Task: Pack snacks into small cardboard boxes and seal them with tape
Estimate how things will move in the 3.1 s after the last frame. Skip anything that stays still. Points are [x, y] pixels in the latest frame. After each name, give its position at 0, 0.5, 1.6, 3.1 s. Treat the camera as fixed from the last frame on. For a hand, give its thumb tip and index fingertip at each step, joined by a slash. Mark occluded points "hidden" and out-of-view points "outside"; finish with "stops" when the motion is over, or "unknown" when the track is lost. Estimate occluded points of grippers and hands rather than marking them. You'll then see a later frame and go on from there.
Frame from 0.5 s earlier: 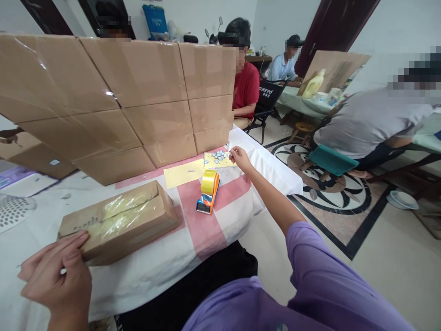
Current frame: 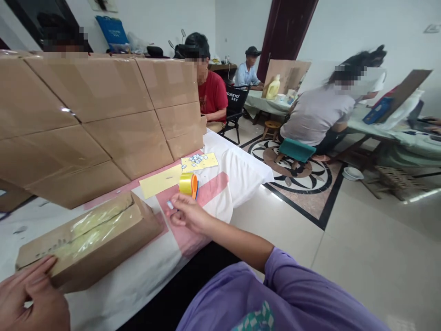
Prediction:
small blue-edged white sticker: [170, 205] [156, 226] [146, 206] [145, 211]
right hand: [170, 199]/[174, 203] [154, 232]/[156, 219] [145, 209]/[150, 207] [154, 218]/[140, 212]

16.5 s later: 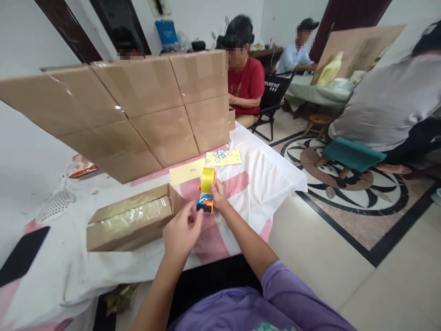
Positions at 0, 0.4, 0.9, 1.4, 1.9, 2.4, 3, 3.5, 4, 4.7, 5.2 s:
orange and blue tape dispenser with yellow tape: [207, 190] [210, 188] [212, 191] [255, 190] [220, 180] stops
small blue-edged white sticker: hidden hidden hidden hidden hidden hidden hidden hidden hidden [208, 144] [177, 203]
strip of clear tape: hidden hidden [208, 218] [193, 219] [174, 220] [151, 222] [124, 207] [131, 205] [136, 206] stops
left hand: [196, 214]/[193, 208] [205, 202]/[205, 207] [208, 221]/[206, 227] [178, 245]/[177, 254] [162, 215]/[155, 206] [160, 225]/[153, 213] [152, 224]/[139, 204] [152, 225]/[151, 209] [150, 226]/[150, 211] [150, 227]/[148, 208] [144, 232]/[145, 212]
right hand: [210, 184]/[204, 185] [213, 181]/[211, 189] [219, 176]/[215, 184] [273, 169]/[258, 167] [219, 172]/[221, 171] [159, 217]/[160, 222] [131, 202]/[138, 200] [153, 197]/[158, 177] [217, 151]/[214, 152] [207, 145]/[208, 148] [179, 203]/[178, 205]

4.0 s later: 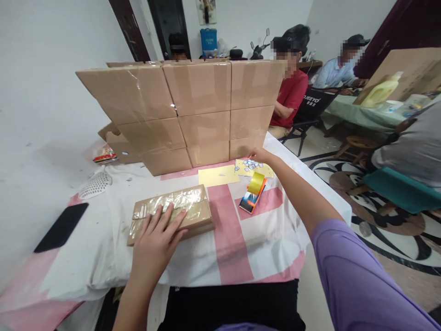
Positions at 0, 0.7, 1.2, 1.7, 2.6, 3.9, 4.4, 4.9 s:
small blue-edged white sticker: hidden [247, 152] [210, 209] [209, 212] [211, 220] [203, 216] stops
left hand: [183, 228]/[184, 212] [182, 228]/[185, 208] [176, 232]/[182, 213] [178, 233]/[183, 213] [178, 233]/[181, 215] [207, 223]/[194, 213] stops
right hand: [251, 159]/[247, 160] [246, 153]/[245, 156] [212, 209]/[211, 211] [210, 217]/[203, 210] [214, 227]/[205, 223] [209, 223]/[202, 218] [208, 222]/[201, 213] [210, 217]/[199, 211]

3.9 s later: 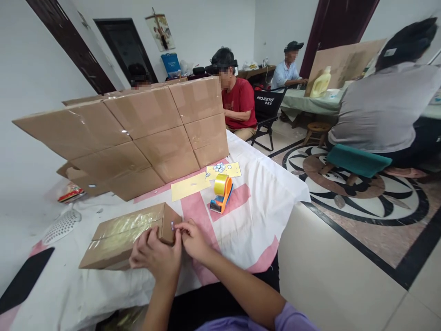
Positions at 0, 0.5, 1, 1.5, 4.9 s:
small cardboard box with yellow-taped flaps: [131, 239] [131, 236] [130, 238] [129, 238] [235, 138]
left hand: [175, 232]/[157, 226] [174, 230]/[159, 228] [175, 232]/[160, 228] [162, 253]/[152, 238] [101, 193]/[95, 194]
right hand: [180, 232]/[171, 229] [178, 231]/[170, 224] [180, 226]/[167, 223] [162, 257]/[165, 203] unknown

